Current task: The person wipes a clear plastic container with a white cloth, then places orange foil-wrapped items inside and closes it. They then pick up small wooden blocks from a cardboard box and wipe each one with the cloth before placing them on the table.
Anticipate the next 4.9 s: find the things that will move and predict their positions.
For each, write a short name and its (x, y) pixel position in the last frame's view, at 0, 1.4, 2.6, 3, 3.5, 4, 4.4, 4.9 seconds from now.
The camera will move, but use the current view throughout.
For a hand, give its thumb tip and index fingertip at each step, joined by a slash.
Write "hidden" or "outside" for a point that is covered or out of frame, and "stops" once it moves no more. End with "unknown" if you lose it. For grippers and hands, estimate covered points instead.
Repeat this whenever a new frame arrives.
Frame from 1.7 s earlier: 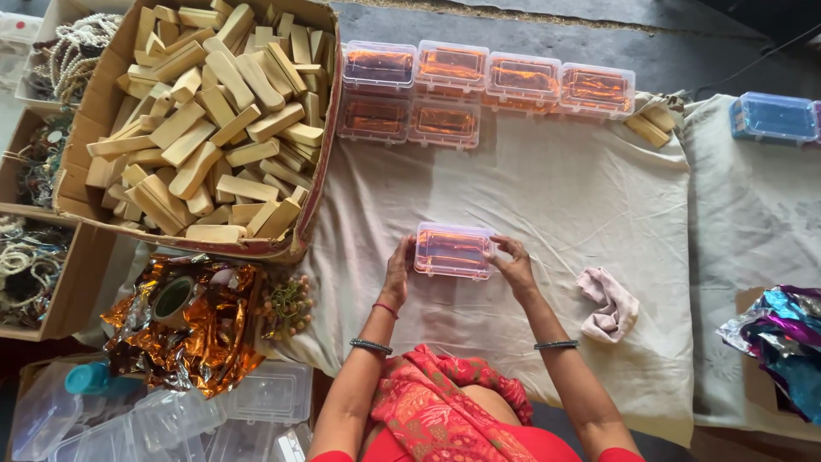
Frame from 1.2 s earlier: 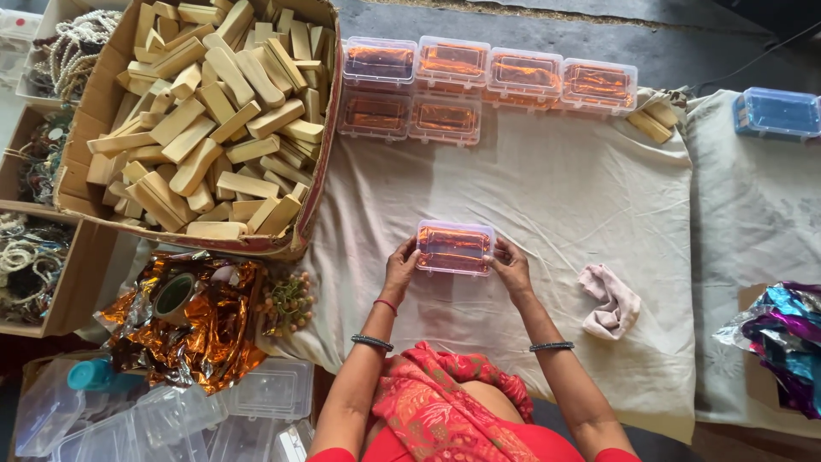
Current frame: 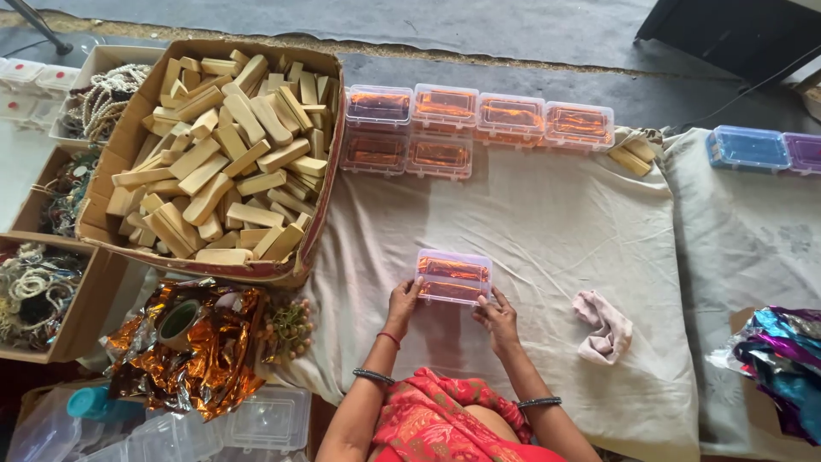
clear plastic container with orange foil items: (453, 277) (510, 180) (508, 168) (504, 166) (501, 160) stops
pinkish-white wiping cloth: (603, 327) (603, 327) (603, 327) (603, 327) (603, 327) (603, 327) (582, 321) (560, 280)
left hand: (420, 277)/(418, 273) (441, 299)/(429, 273) (445, 300)/(433, 273) (444, 300)/(432, 273) (444, 300)/(432, 273) (440, 298)/(429, 271) (439, 298)/(430, 271) (428, 322)/(425, 311)
right hand: (482, 298)/(488, 283) (530, 197)/(531, 199) (529, 180)/(532, 182) (523, 187)/(539, 175) (512, 197)/(506, 176) (563, 282)/(572, 263) (564, 336)/(584, 315) (565, 290)/(568, 279)

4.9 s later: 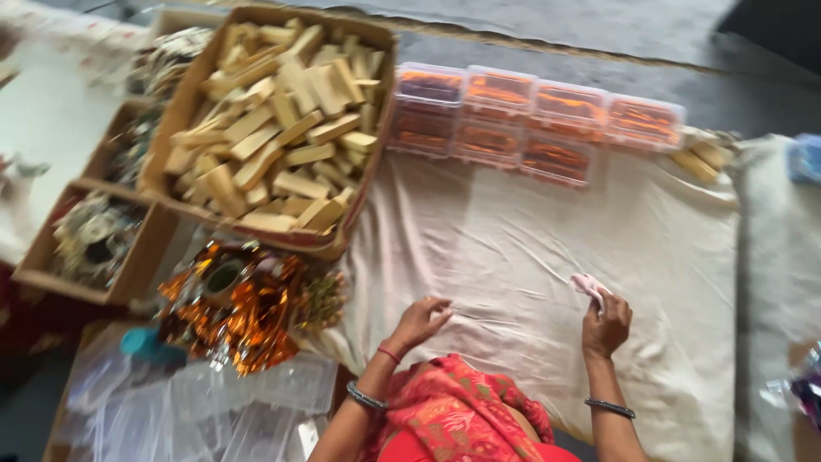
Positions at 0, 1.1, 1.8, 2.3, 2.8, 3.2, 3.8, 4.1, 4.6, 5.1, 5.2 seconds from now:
pinkish-white wiping cloth: (591, 287) (562, 277) (560, 279) (563, 281) (563, 282) (569, 279) (569, 280) (567, 279) (583, 281) (565, 266) (508, 266)
small wooden block: hidden hidden hidden hidden (312, 151) (485, 267) (467, 267) (466, 251) (460, 259) (481, 266) (480, 275)
small wooden block: hidden hidden hidden hidden (328, 140) (495, 256) (504, 270) (504, 270) (550, 275) stops
left hand: (451, 314)/(449, 303) (307, 136)/(286, 105) (299, 167)/(297, 151) (309, 167)/(299, 156) (334, 142)/(333, 138) (499, 268)/(491, 256) (467, 278)/(465, 257) (493, 265)/(489, 252) (534, 292)/(537, 268) (467, 283)/(467, 271) (472, 285)/(472, 273)
right hand: (595, 298)/(600, 287) (559, 291)/(569, 280) (557, 294)/(567, 283) (559, 297)/(569, 285) (560, 297)/(568, 284) (563, 296)/(573, 282) (561, 296)/(571, 283) (562, 295)/(571, 281) (584, 290)/(592, 282) (568, 279)/(575, 275) (512, 284)/(514, 273)

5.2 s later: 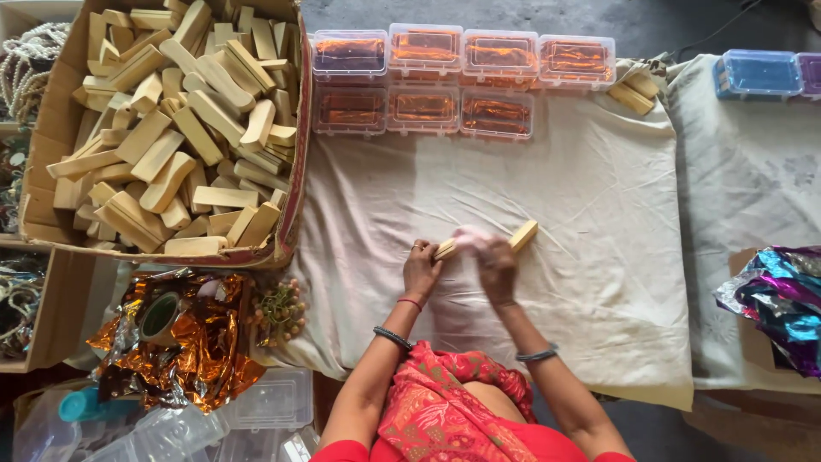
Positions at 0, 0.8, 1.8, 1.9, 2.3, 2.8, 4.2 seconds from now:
pinkish-white wiping cloth: (473, 239) (464, 230) (467, 217) (468, 220) (461, 232) (462, 231) (468, 239)
left hand: (440, 260)/(437, 248) (438, 261)/(436, 249) (440, 249)/(440, 238) (441, 260)/(442, 240) (433, 259)/(438, 242) (440, 259)/(439, 248) (437, 256)/(431, 230)
right hand: (480, 253)/(480, 241) (471, 244)/(462, 224) (464, 223)/(473, 218) (463, 223)/(474, 220) (459, 236)/(465, 226) (458, 247)/(454, 229) (461, 251)/(465, 227)

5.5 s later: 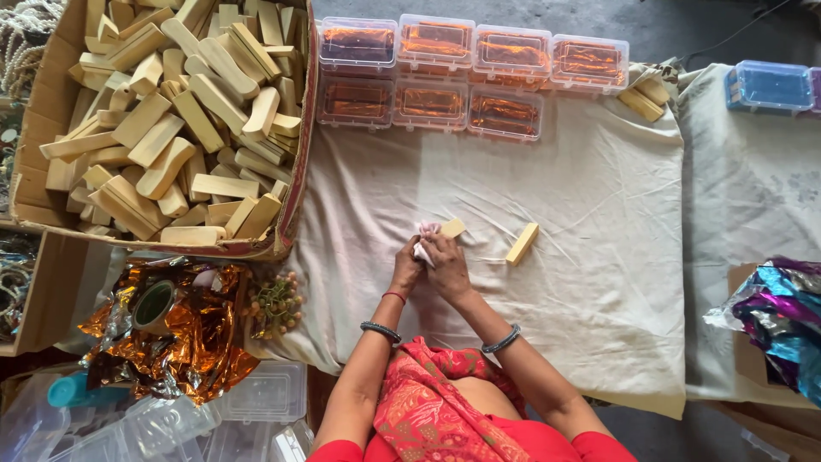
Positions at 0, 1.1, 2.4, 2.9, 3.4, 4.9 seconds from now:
pinkish-white wiping cloth: (425, 239) (442, 233) (452, 218) (419, 236) (442, 222) (445, 226)
small wooden block: (448, 231) (430, 245) (428, 233) (440, 226) (430, 242) (430, 241)
left hand: (430, 255)/(428, 234) (436, 254)/(425, 225) (425, 239)/(430, 239) (407, 230)/(428, 230) (419, 235)/(430, 241) (417, 235)/(430, 236)
right hand: (430, 259)/(424, 237) (444, 244)/(444, 224) (448, 215)/(450, 211) (423, 252)/(420, 232) (444, 239)/(443, 213) (445, 245)/(443, 219)

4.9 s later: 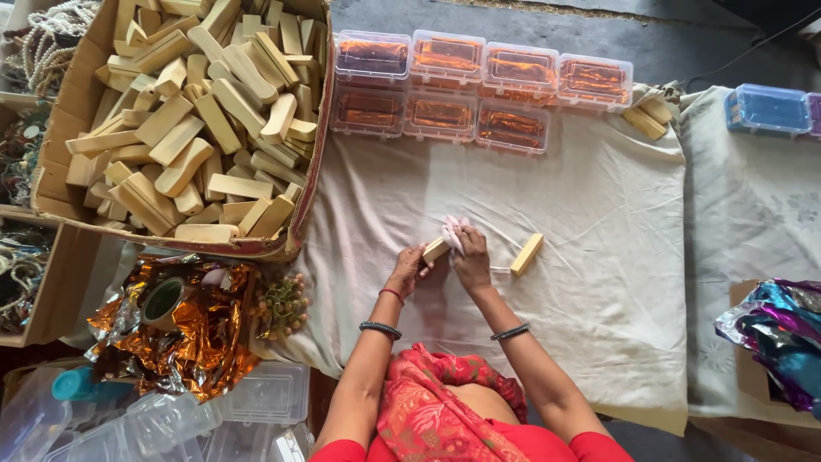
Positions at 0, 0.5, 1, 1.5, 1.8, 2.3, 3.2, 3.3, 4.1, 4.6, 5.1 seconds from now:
pinkish-white wiping cloth: (453, 234) (450, 234) (435, 240) (454, 237) (447, 240) (451, 237) (461, 240) (463, 236) (463, 235) (463, 245) (462, 253)
small wooden block: (436, 249) (434, 250) (427, 254) (432, 246) (430, 248) (434, 247) hidden hidden (443, 232) (447, 247) (442, 256)
left hand: (424, 242)/(436, 244) (439, 262)/(435, 240) (434, 258)/(433, 243) (429, 248)/(429, 242) (425, 241)/(432, 247) (427, 244)/(433, 243) (461, 248)/(458, 238) (457, 249)/(460, 226) (451, 230)/(450, 220) (452, 255)/(441, 223) (448, 258)/(425, 230)
right hand: (452, 252)/(451, 227) (452, 243)/(452, 224) (439, 257)/(437, 235) (453, 238)/(460, 232) (445, 258)/(449, 235) (454, 248)/(454, 227) (465, 238)/(467, 226) (466, 229)/(469, 225) (469, 232)/(467, 226) (462, 245)/(465, 240) (460, 250)/(466, 237)

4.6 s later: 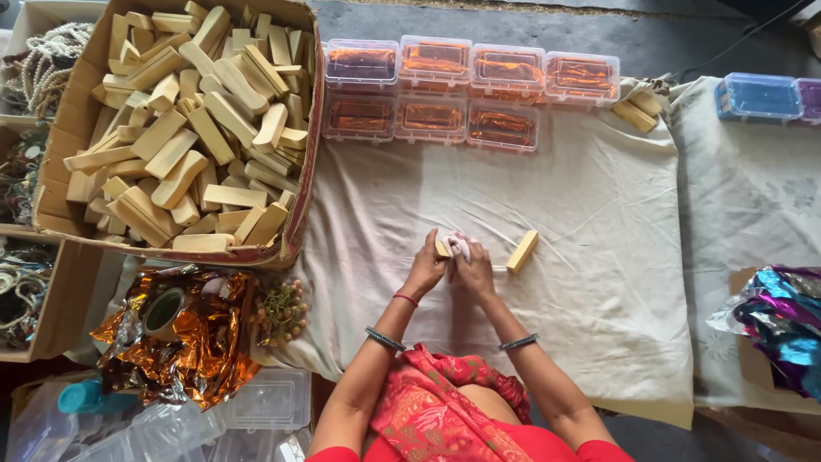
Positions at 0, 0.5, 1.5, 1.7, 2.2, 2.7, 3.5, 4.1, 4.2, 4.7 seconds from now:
pinkish-white wiping cloth: (457, 246) (456, 254) (457, 243) (465, 239) (467, 249) (447, 257) (469, 246) (444, 269) (451, 263) (468, 242)
small wooden block: (441, 249) (436, 257) (437, 253) (442, 249) (449, 257) (438, 236) (454, 265) (438, 243) (444, 239) (451, 252)
left hand: (446, 256)/(434, 225) (442, 260)/(418, 232) (440, 255)/(440, 243) (434, 252)/(439, 244) (444, 251)/(455, 257) (433, 241)/(448, 241) (451, 247)/(463, 266) (427, 241)/(445, 245) (431, 239)/(449, 246) (449, 237)/(457, 249)
right hand: (455, 246)/(458, 241) (453, 251)/(459, 238) (460, 239)/(462, 227) (466, 232)/(465, 225) (474, 235)/(471, 227) (443, 259)/(448, 237) (462, 243)/(462, 236) (442, 284)/(442, 269) (446, 277)/(446, 262) (464, 234)/(460, 230)

